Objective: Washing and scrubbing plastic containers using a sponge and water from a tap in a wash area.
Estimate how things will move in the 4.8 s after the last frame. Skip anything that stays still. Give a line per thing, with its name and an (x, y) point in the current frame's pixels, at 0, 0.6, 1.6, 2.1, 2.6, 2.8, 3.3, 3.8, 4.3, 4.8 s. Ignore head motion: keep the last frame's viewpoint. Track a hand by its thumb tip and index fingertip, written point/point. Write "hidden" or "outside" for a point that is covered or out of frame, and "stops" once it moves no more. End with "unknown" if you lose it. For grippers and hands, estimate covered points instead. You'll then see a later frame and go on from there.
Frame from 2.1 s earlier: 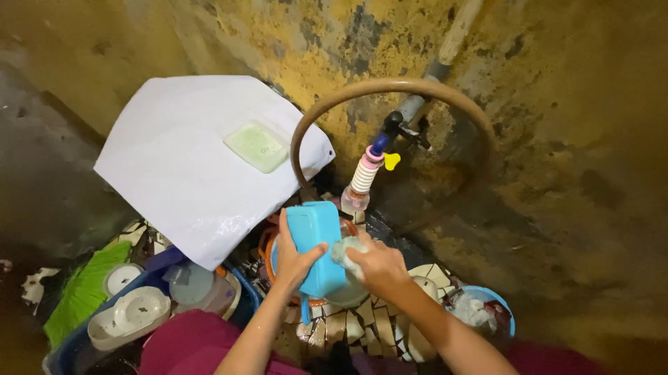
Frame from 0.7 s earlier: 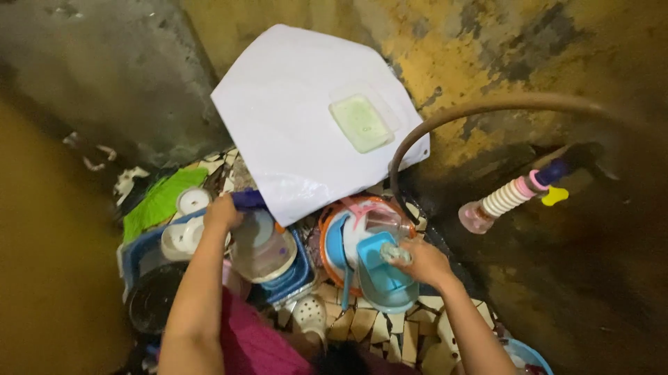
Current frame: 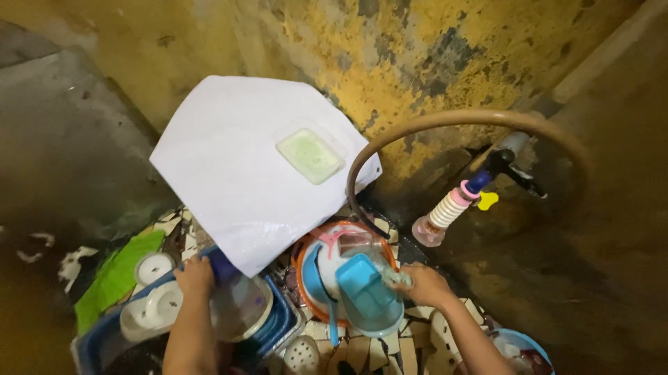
soapy pale green sponge: (397, 278) (417, 249) (525, 172) (501, 197) (470, 195) (470, 193) (464, 192) (458, 190) (471, 192) (464, 191)
purple plastic container lid: (220, 267) (217, 255) (416, 261) (417, 259) (408, 250) (406, 247) (396, 245) (422, 267) (378, 265) (414, 237)
black tap handle: (501, 159) (501, 159) (477, 162) hidden hidden hidden hidden hidden hidden hidden
left hand: (202, 266)/(206, 262) (186, 270)/(172, 262) (378, 247)/(365, 259) (379, 245)/(361, 258) (380, 243)/(360, 252) (387, 265)/(373, 244) (354, 252)/(365, 237) (376, 274)/(392, 262) (340, 292)/(330, 259) (387, 245)/(369, 232)
right hand: (392, 287)/(395, 283) (413, 260)/(420, 249) (551, 197)/(483, 148) (477, 215)/(479, 179) (470, 203)/(464, 171) (476, 203)/(465, 168) (458, 199)/(463, 168) (460, 205)/(460, 164) (468, 191)/(474, 177) (467, 209)/(465, 167)

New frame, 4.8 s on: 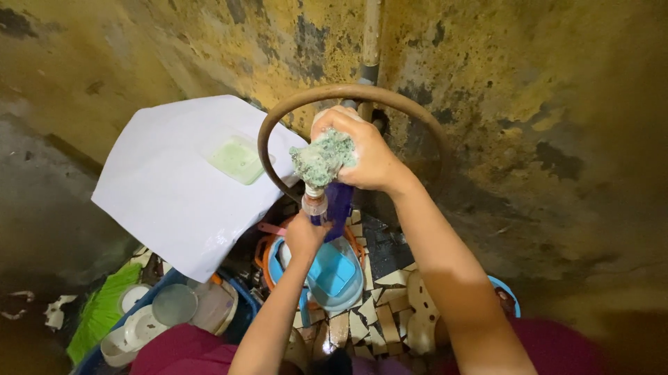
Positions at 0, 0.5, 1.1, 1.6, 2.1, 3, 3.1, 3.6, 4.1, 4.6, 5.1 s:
soapy pale green sponge: (323, 158) (317, 159) (357, 134) (363, 207) (298, 237) (310, 225) (309, 224) (315, 241) (303, 223) (305, 252) (306, 254)
purple plastic container lid: (336, 211) (307, 226) (277, 205) (296, 214) (305, 229) (304, 230) (305, 228) (302, 219) (301, 215) (305, 215) (306, 218)
left hand: (331, 226)/(314, 218) (287, 230)/(278, 247) (272, 235)/(252, 210) (287, 237)/(271, 230) (278, 232)/(273, 207) (290, 230)/(278, 207) (289, 229)/(279, 206) (294, 235)/(284, 212) (280, 229)/(266, 206) (289, 233)/(278, 209) (290, 231)/(282, 207)
right hand: (333, 174)/(314, 137) (326, 173)/(313, 135) (345, 152)/(346, 134) (343, 202)/(363, 185) (290, 255)/(286, 235) (323, 237)/(312, 208) (321, 234)/(312, 203) (312, 250)/(319, 232) (295, 255)/(306, 211) (311, 256)/(296, 241) (306, 256)/(298, 249)

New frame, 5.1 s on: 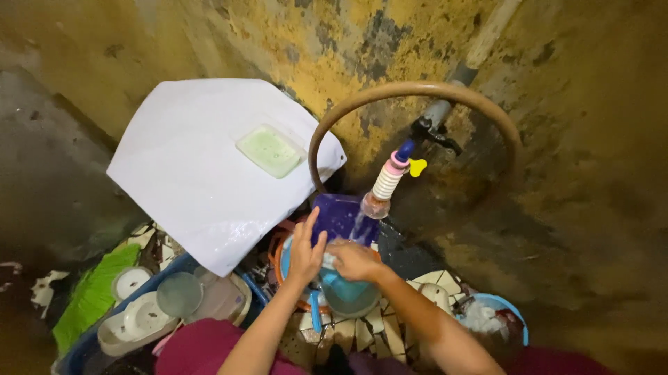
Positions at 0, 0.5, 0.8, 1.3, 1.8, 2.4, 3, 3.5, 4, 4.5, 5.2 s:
soapy pale green sponge: (331, 258) (331, 268) (328, 247) (359, 228) (355, 230) (347, 270) (361, 240) (360, 249) (341, 254) (327, 253) (336, 229)
purple plastic container lid: (342, 223) (336, 222) (337, 220) (341, 241) (341, 240) (352, 235) (347, 246) (340, 237) (337, 224) (350, 228) (361, 242)
left hand: (325, 234)/(318, 208) (325, 239)/(318, 213) (321, 235)/(314, 210) (335, 242)/(338, 215) (336, 240)/(336, 213) (340, 251)/(340, 221) (343, 253)/(344, 224) (348, 269)/(348, 238) (323, 227)/(293, 216) (309, 227)/(317, 218) (325, 231)/(327, 225)
right hand: (332, 260)/(323, 252) (321, 253)/(319, 255) (328, 266)/(325, 268) (366, 235)/(363, 226) (361, 235)/(356, 223) (338, 262)/(334, 260) (360, 228)/(358, 224) (347, 229)/(343, 230) (344, 269)/(342, 267) (327, 256)/(318, 243) (342, 214)/(353, 216)

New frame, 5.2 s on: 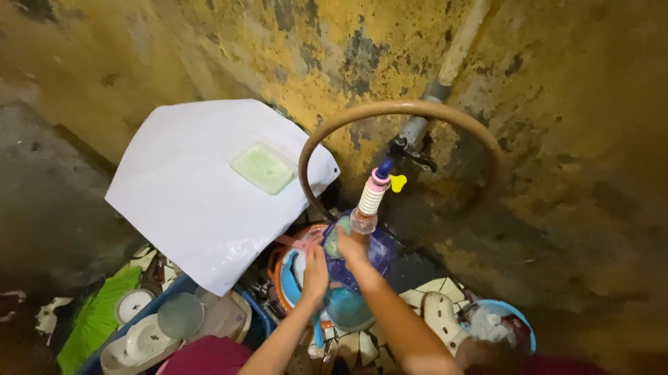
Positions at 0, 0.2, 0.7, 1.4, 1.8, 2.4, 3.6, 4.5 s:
soapy pale green sponge: (335, 241) (325, 256) (345, 221) (351, 210) (343, 226) (344, 231) (339, 250) (351, 240)
purple plastic container lid: (357, 253) (350, 242) (360, 251) (360, 251) (349, 258) (344, 263) (341, 248) (325, 248)
left hand: (320, 244)/(323, 237) (307, 241)/(317, 229) (321, 240)/(326, 229) (325, 241)/(328, 228) (317, 236)/(323, 226) (317, 235)/(321, 228) (302, 235)/(310, 229) (295, 228)/(300, 224)
right hand: (339, 226)/(351, 227) (316, 251)/(316, 240) (345, 219)/(362, 211) (350, 213)/(358, 205) (346, 233)/(349, 216) (344, 243)/(340, 227) (326, 265)/(336, 237) (358, 246)/(357, 244)

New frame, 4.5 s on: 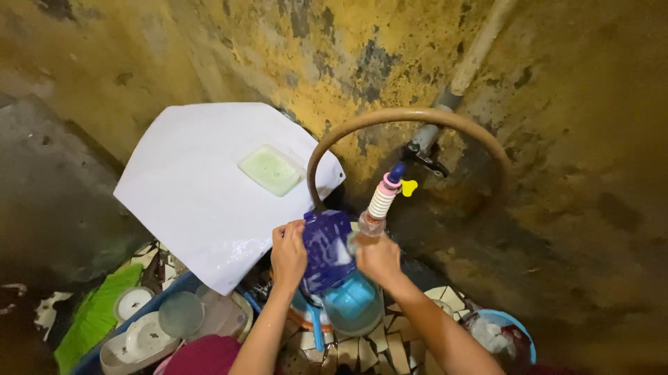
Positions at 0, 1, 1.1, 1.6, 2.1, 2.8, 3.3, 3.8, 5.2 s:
soapy pale green sponge: (354, 243) (344, 224) (338, 227) (355, 218) (341, 229) (368, 259) (356, 276) (371, 267) (388, 244)
purple plastic container lid: (328, 250) (335, 265) (333, 265) (337, 258) (322, 244) (332, 255) (325, 275) (326, 256) (359, 248)
left hand: (299, 229)/(304, 225) (313, 233)/(320, 230) (314, 234)/(319, 229) (321, 237)/(323, 229) (310, 258)/(304, 218) (312, 271)/(316, 224) (324, 241)/(325, 231) (330, 255)/(309, 239) (326, 274)/(346, 246)
right hand: (360, 250)/(359, 247) (345, 233)/(340, 223) (338, 236)/(335, 226) (357, 224)/(363, 222) (338, 232)/(343, 225) (362, 251)/(364, 253) (341, 266)/(340, 259) (355, 264)/(358, 248) (383, 219)/(375, 215)

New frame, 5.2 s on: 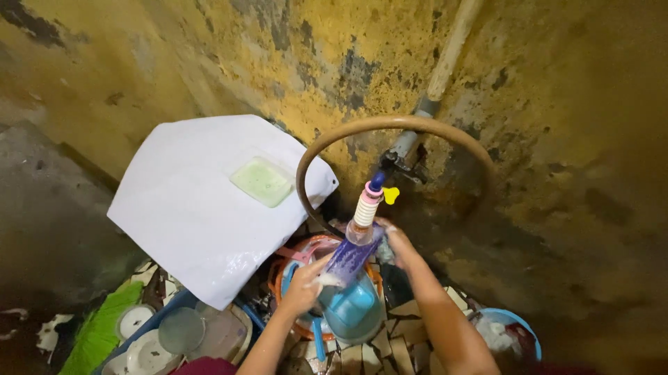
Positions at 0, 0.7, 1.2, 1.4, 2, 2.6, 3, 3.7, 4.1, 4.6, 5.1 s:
soapy pale green sponge: (384, 249) (348, 256) (334, 252) (328, 263) (336, 258) (354, 264) (356, 236) (341, 281) (393, 232) (354, 265) (331, 282)
purple plastic container lid: (352, 255) (332, 269) (320, 247) (316, 244) (324, 248) (335, 276) (336, 257) (338, 255) (358, 262) (342, 284) (332, 244)
left hand: (319, 284)/(339, 254) (339, 288)/(336, 258) (335, 281)/(335, 254) (334, 269)/(334, 254) (335, 281)/(342, 263) (352, 273)/(345, 254) (335, 289)/(352, 291) (329, 295)/(335, 302) (346, 297)/(357, 299) (331, 252)/(346, 256) (337, 262)/(330, 258)
right hand: (377, 223)/(369, 220) (345, 258)/(348, 244) (334, 257)/(336, 251) (338, 264)/(333, 260) (345, 267)/(340, 245) (340, 253)/(338, 246) (351, 232)/(356, 227) (333, 284)/(329, 268) (376, 213)/(371, 207) (341, 254)/(335, 250) (321, 284)/(320, 269)

